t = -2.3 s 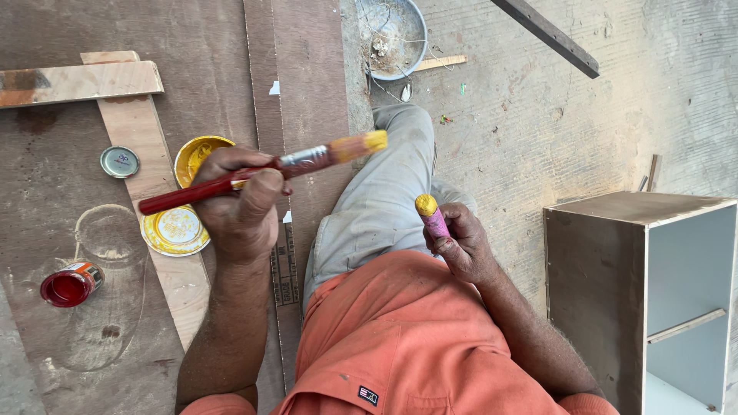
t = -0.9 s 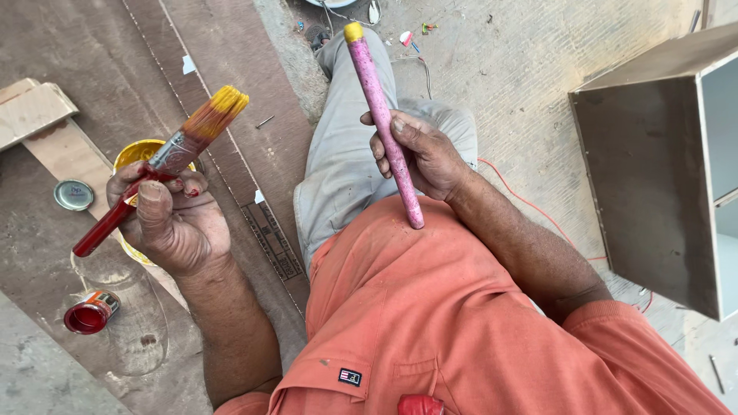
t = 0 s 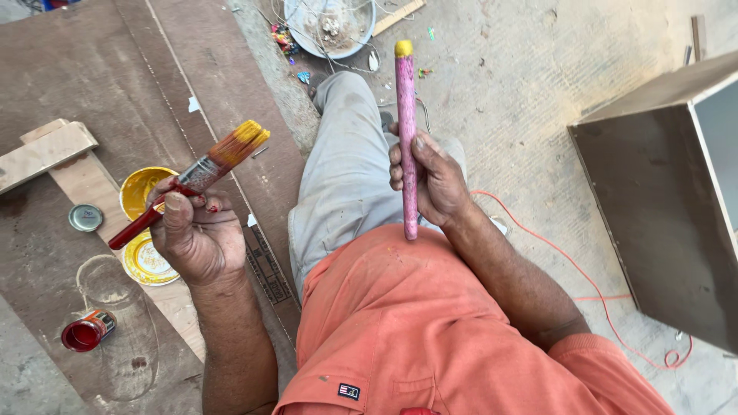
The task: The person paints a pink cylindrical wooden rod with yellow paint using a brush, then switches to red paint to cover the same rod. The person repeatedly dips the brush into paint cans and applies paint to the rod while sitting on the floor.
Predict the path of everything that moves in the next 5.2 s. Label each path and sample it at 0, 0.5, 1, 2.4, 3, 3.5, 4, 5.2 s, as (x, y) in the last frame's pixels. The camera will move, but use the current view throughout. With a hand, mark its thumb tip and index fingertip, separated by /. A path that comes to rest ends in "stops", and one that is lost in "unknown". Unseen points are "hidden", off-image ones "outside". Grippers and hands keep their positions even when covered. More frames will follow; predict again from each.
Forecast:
red-handled paintbrush: (189, 184) (196, 169) (206, 151) (133, 217) (138, 217) (141, 201) stops
pink wooden rod with yellow tip: (407, 141) (402, 146) (407, 122) (395, 133) (394, 129) (394, 131) stops
left hand: (173, 200)/(167, 187) (187, 184)/(181, 174) (204, 162)/(212, 148) (132, 224)/(130, 218) (144, 213)/(139, 210) (142, 199)/(140, 194) (140, 212)/(133, 211) unknown
right hand: (419, 139)/(394, 129) (415, 141)/(388, 135) (417, 119)/(392, 114) (405, 132)/(380, 130) (404, 126)/(379, 124) (404, 127)/(379, 125) (405, 132)/(379, 128) (406, 136)/(383, 128)

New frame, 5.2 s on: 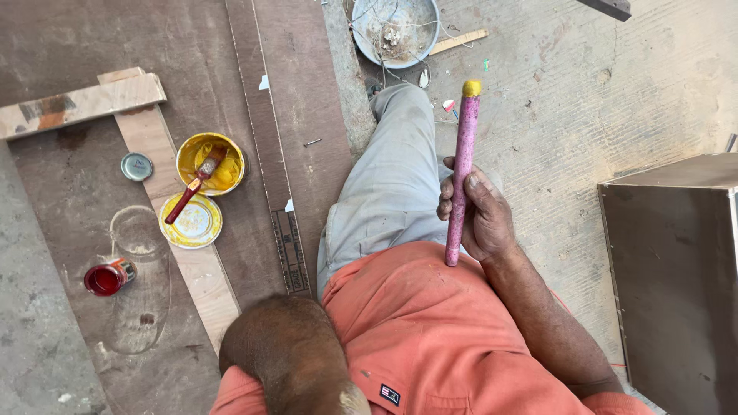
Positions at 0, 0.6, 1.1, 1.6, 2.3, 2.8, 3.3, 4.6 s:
pink wooden rod with yellow tip: (461, 173) (460, 175) (462, 174) (462, 171) (414, 145) (356, 147) (351, 157) (326, 158)
right hand: (474, 176)/(449, 162) (473, 181)/(448, 166) (473, 179)/(446, 163) (462, 190)/(454, 166) (419, 178)/(427, 153) (404, 194)/(400, 174) (395, 203)/(391, 181) (368, 185)/(360, 176)

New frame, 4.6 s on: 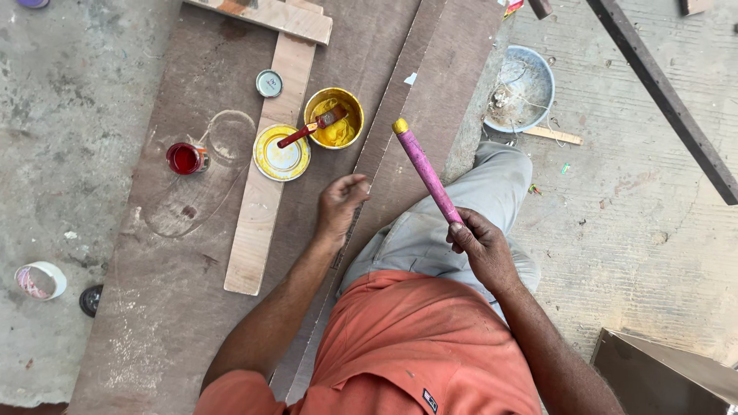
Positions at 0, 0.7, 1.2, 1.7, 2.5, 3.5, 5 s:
red-handled paintbrush: (312, 127) (309, 128) (286, 122) (246, 126) (270, 166) (262, 173) (281, 175)
pink wooden rod with yellow tip: (430, 181) (445, 178) (447, 186) (445, 187) (441, 188) (437, 189) hidden
left hand: (366, 185)/(364, 178) (308, 150)/(284, 140) (270, 122)/(265, 123) (224, 125)/(219, 125) (262, 187)/(260, 181) (253, 191)/(251, 184) (268, 192)/(263, 182)

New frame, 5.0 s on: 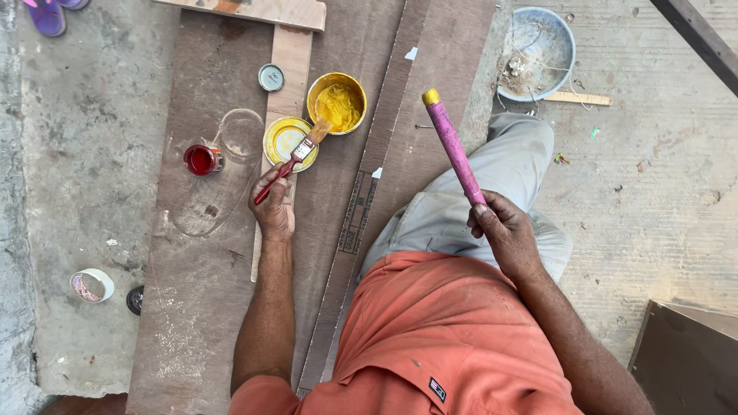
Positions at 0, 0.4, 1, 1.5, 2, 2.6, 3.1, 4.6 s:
red-handled paintbrush: (292, 163) (277, 162) (256, 202) stops
pink wooden rod with yellow tip: hidden (456, 157) (451, 152) (457, 154) (459, 159) (465, 153) (471, 151) (472, 158)
white plastic lid with yellow-stained underside: (291, 144) (291, 144) (291, 144) (291, 144) (291, 144) (290, 131) (300, 144) (341, 101)
left hand: (281, 180)/(275, 172) (266, 183)/(259, 177) (236, 212)/(231, 207) (226, 204)/(213, 199) (316, 177)/(288, 123) (282, 126)/(256, 110) (273, 134)/(266, 124) (367, 75)/(350, 42)

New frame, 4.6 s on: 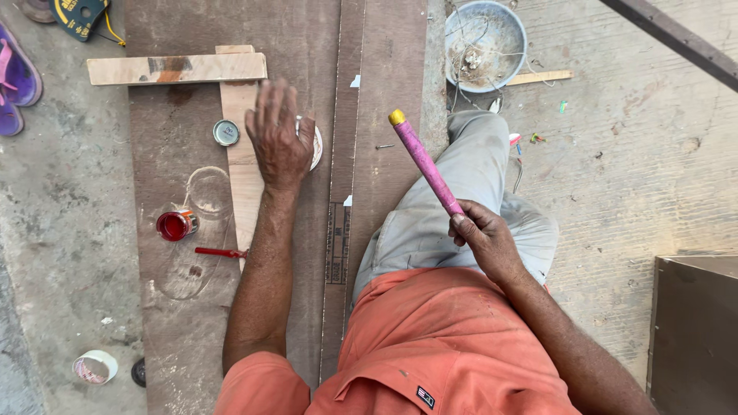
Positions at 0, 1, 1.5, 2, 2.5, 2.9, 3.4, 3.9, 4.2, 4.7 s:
red-handled paintbrush: (236, 254) (236, 254) (236, 254) (236, 254) (240, 253) (128, 265) (123, 236) (126, 226) (272, 154) (245, 172)
pink wooden rod with yellow tip: (431, 173) (459, 156) (454, 159) (428, 127) (415, 153) (403, 153) (414, 154) (421, 160) (427, 160) (429, 161)
yellow paint can: (295, 148) (295, 142) (156, 137) (156, 148) stops
white plastic lid with yellow-stained underside: (295, 144) (295, 137) (144, 128) (144, 136) (143, 145) stops
small red paint can: (176, 225) (176, 225) (176, 225) (176, 225) (176, 225) (176, 225) (168, 223) (177, 216) (296, 172) (299, 167)
left hand: (315, 114)/(292, 88) (324, 163)/(282, 104) (186, 122)/(100, 84) (200, 236)/(208, 259) (231, 233)/(237, 244) (112, 260)/(127, 262) (183, 214)/(136, 218) (201, 207)/(159, 212) (310, 178)/(287, 155) (278, 192)/(258, 162)
right hand: (457, 216)/(447, 208) (478, 203)/(467, 191) (476, 204)/(464, 193) (453, 177)/(441, 168) (442, 196)/(429, 187) (435, 196)/(420, 190) (440, 195)/(426, 189) (443, 193)/(427, 190) (446, 197)/(431, 193) (448, 198)/(434, 193)

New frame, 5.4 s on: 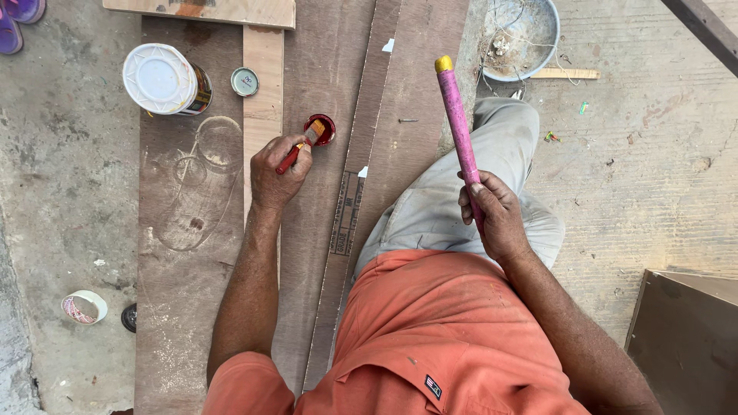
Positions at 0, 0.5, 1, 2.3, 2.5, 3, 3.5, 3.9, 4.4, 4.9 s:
red-handled paintbrush: (301, 145) (272, 146) (265, 144) (356, 127) (371, 145) (393, 166) (413, 169) (418, 131) (414, 131) (424, 131)
pink wooden rod with yellow tip: (462, 144) (459, 144) (456, 143) (447, 127) (452, 125) (470, 132) (491, 139) (508, 148) (521, 151) (527, 158)
left hand: (303, 148)/(302, 139) (265, 140)/(271, 142) (242, 135)/(261, 143) (354, 141)/(348, 124) (372, 154)/(366, 141) (390, 168)/(383, 155) (410, 172)/(401, 157) (418, 144)/(407, 124) (407, 146)/(399, 127) (417, 148)/(410, 127)
right hand: (476, 183)/(461, 177) (473, 183)/(459, 177) (470, 183)/(456, 179) (469, 172)/(447, 166) (474, 172)/(454, 163) (490, 174)/(474, 165) (515, 183)/(489, 176) (529, 194)/(502, 184) (538, 198)/(507, 189) (546, 204)/(512, 196)

